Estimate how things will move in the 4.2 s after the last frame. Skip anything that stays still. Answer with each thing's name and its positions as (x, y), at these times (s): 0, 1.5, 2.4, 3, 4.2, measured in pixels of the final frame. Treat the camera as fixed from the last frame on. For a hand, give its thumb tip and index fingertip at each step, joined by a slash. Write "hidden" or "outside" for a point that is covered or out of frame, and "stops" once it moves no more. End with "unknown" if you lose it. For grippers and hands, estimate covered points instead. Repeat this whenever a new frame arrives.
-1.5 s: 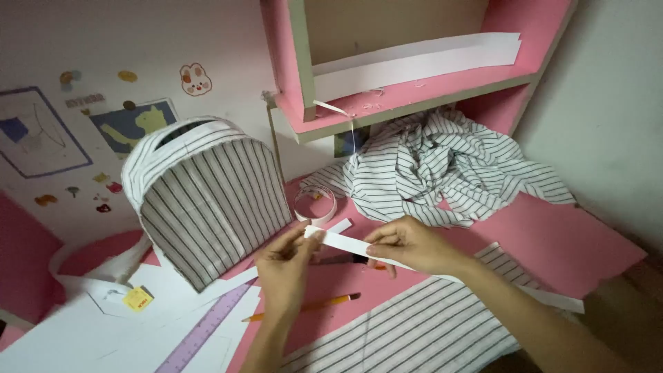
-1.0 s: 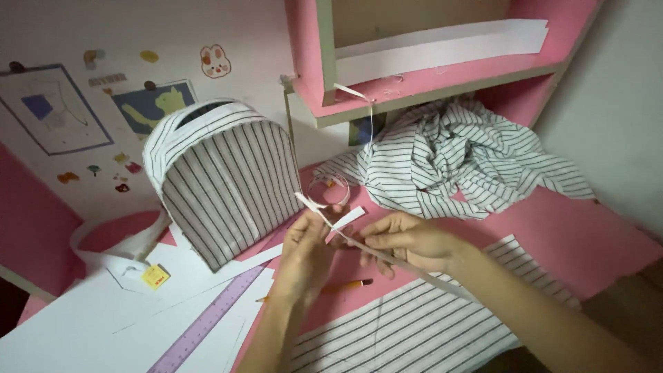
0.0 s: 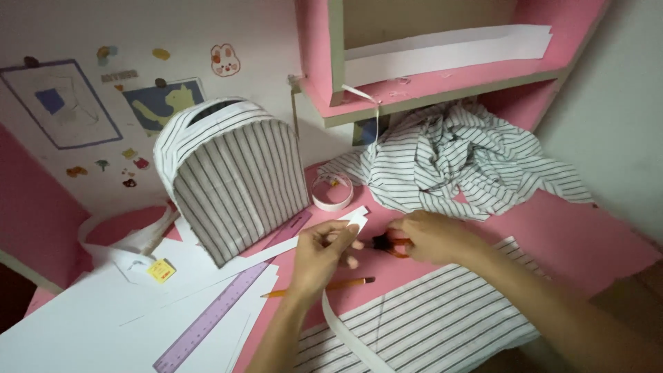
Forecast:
long white paper strip: (340, 329) (348, 339) (347, 337) (346, 334) (330, 318)
orange-handled scissors: (379, 243) (393, 243) (392, 241) (387, 244) (405, 244)
left hand: (359, 228)/(358, 227) (361, 237)/(365, 231) (361, 238)/(365, 233) (356, 239)/(361, 233) (334, 222)/(338, 222)
right hand: (397, 254)/(395, 244) (405, 264)/(393, 256) (403, 268)/(390, 251) (398, 268)/(389, 262) (396, 238)/(389, 236)

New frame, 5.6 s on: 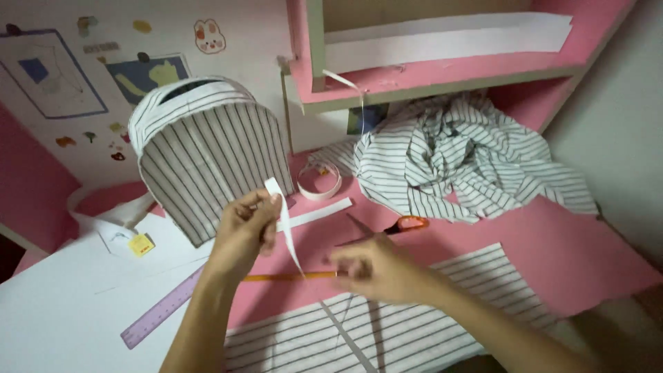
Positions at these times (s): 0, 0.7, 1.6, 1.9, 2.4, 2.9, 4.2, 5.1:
long white paper strip: (319, 300) (362, 291) (384, 229) (370, 249) (431, 214) (482, 312) (436, 264) (420, 257)
rectangular striped fabric piece: (388, 323) (388, 323) (388, 336) (383, 338) (367, 330) stops
left hand: (278, 199)/(281, 211) (279, 257)/(270, 226) outside/(345, 333) (311, 368)/(320, 305) outside (374, 346)/(377, 327) (364, 359)/(377, 350) (357, 367)/(376, 347)
right hand: (337, 282)/(324, 265) (382, 263)/(373, 250) (433, 248)/(425, 237) (424, 261)/(412, 253) (433, 241)/(424, 238) (397, 343)/(390, 283) (387, 351)/(393, 296) (383, 350)/(390, 294)

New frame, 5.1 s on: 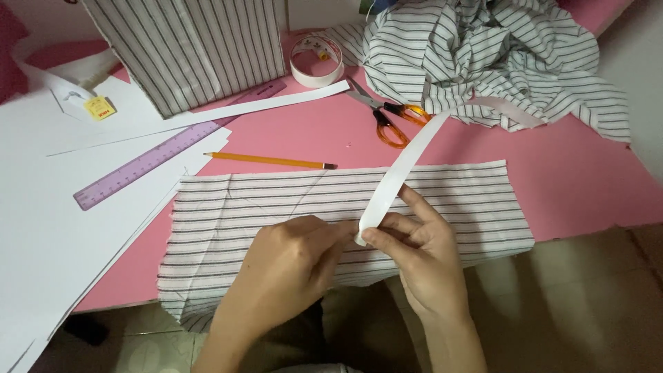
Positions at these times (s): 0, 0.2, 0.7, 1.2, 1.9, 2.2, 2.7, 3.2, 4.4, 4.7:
long white paper strip: (427, 135) (422, 134) (433, 136) (439, 116) (378, 102) (354, 107) (373, 106) (380, 102) (437, 107) (439, 112)
thin white tape backing: hidden hidden (348, 180) (343, 144) (317, 105) (318, 95) (300, 81) (347, 137) (392, 201) (407, 197)
left hand: (334, 245)/(358, 227) (342, 240)/(354, 236) (322, 178)/(322, 178) (298, 135)/(310, 153) (269, 60)/(291, 85) (283, 30)/(303, 49) (296, 21)/(297, 37) (379, 156)/(360, 172) (397, 201)/(418, 186) (408, 203)/(428, 202)
right hand: (365, 234)/(382, 182) (362, 235)/(384, 183) (364, 235)/(384, 188) (363, 240)/(390, 180) (361, 248)/(379, 177) (355, 255)/(367, 187) (363, 254)/(371, 191) (364, 255)/(378, 190) (413, 206)/(399, 196) (423, 209)/(409, 200)

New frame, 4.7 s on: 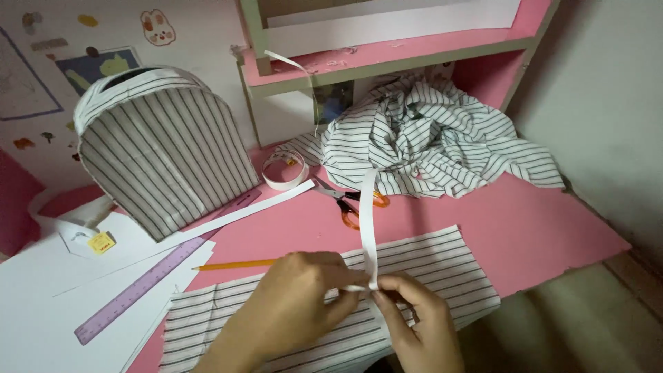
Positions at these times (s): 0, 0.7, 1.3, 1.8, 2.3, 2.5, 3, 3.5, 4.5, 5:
long white paper strip: (367, 212) (358, 223) (314, 240) (374, 253) (381, 240) (366, 216) (344, 207) (355, 213) stops
thin white tape backing: (353, 288) (314, 193) (156, 161) (87, 239) (233, 265) (228, 263) (242, 215) (263, 221) stops
left hand: (354, 294)/(371, 289) (282, 169)/(286, 193) (88, 109)/(92, 118) (83, 176)/(98, 187) (273, 227)/(276, 222) (274, 232)/(280, 228) (264, 215)/(266, 221) (284, 207)/(283, 201) (282, 219)/(281, 235) (284, 216)/(281, 233)
right hand: (374, 294)/(362, 288) (392, 292)/(385, 283) (410, 289)/(398, 267) (436, 271)/(420, 250) (435, 248)/(419, 234) (412, 209)/(392, 189) (283, 222)/(277, 204) (294, 207)/(286, 185) (298, 210)/(283, 186) (300, 214)/(285, 188)

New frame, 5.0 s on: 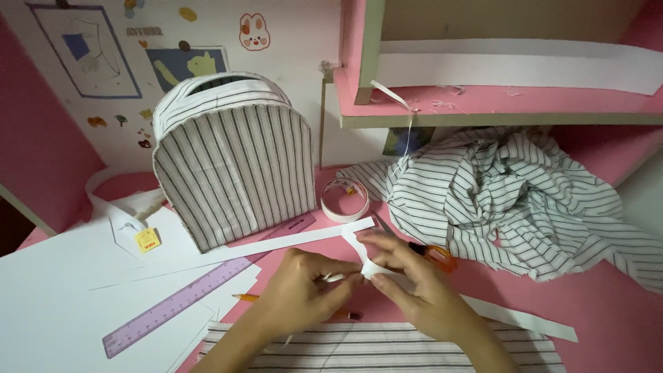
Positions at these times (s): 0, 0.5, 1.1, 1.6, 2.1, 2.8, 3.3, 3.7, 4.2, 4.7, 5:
long white paper strip: (451, 295) (448, 293) (447, 293) (448, 292) (446, 290) (446, 290) (442, 296) (438, 302) (437, 296) (438, 287) (431, 288)
thin white tape backing: (331, 278) (319, 265) (319, 264) (323, 270) (325, 275) (325, 276) (315, 257) (319, 265) (320, 273) (327, 281) (320, 271)
left hand: (356, 278)/(349, 298) (357, 271)/(363, 277) (355, 267)/(364, 279) (352, 277)/(360, 278) (341, 280)/(361, 285) (341, 282)/(344, 300) (357, 283)/(355, 250) (357, 278)/(352, 282) (351, 291)/(344, 294) (353, 296)/(350, 304) (350, 292)/(349, 292)
right hand: (373, 278)/(358, 238) (371, 282)/(356, 241) (371, 281)/(354, 244) (367, 283)/(352, 249) (366, 284)/(350, 252) (366, 286)/(348, 254) (366, 287)/(352, 247) (375, 284)/(358, 245) (366, 295)/(348, 276) (367, 294)/(356, 284) (366, 292)/(349, 276)

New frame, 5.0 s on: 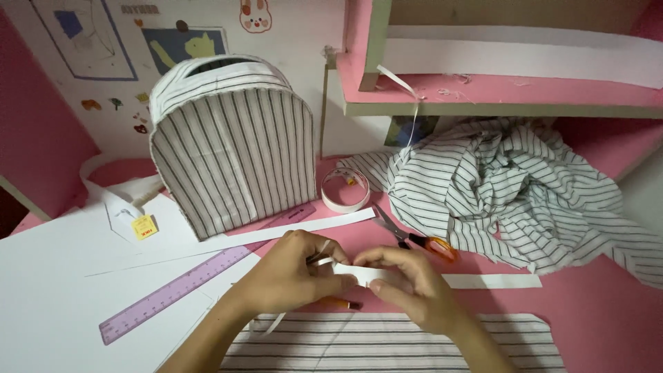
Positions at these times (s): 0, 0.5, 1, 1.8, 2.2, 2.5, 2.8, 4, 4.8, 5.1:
long white paper strip: (435, 280) (426, 284) (440, 287) (438, 288) (430, 285) (430, 282) (433, 282) (437, 255) (452, 263) (454, 265)
thin white tape backing: (323, 261) (323, 247) (325, 261) (323, 262) (277, 233) (238, 199) (220, 202) (262, 251) (298, 237) (306, 242)
left hand: (353, 283)/(352, 282) (350, 265)/(353, 254) (356, 264)/(362, 269) (339, 273)/(358, 275) (298, 208)/(311, 216) (219, 189)/(224, 191) (207, 184)/(195, 193) (296, 229)/(292, 230) (336, 244)/(341, 248) (344, 252)/(350, 253)
right hand: (370, 283)/(352, 266) (368, 270)/(357, 265) (366, 264)/(357, 264) (359, 269)/(353, 270) (369, 261)/(359, 261) (373, 259)/(362, 255) (373, 254)/(363, 256) (395, 244)/(382, 240) (355, 251)/(348, 235) (360, 250)/(355, 236)

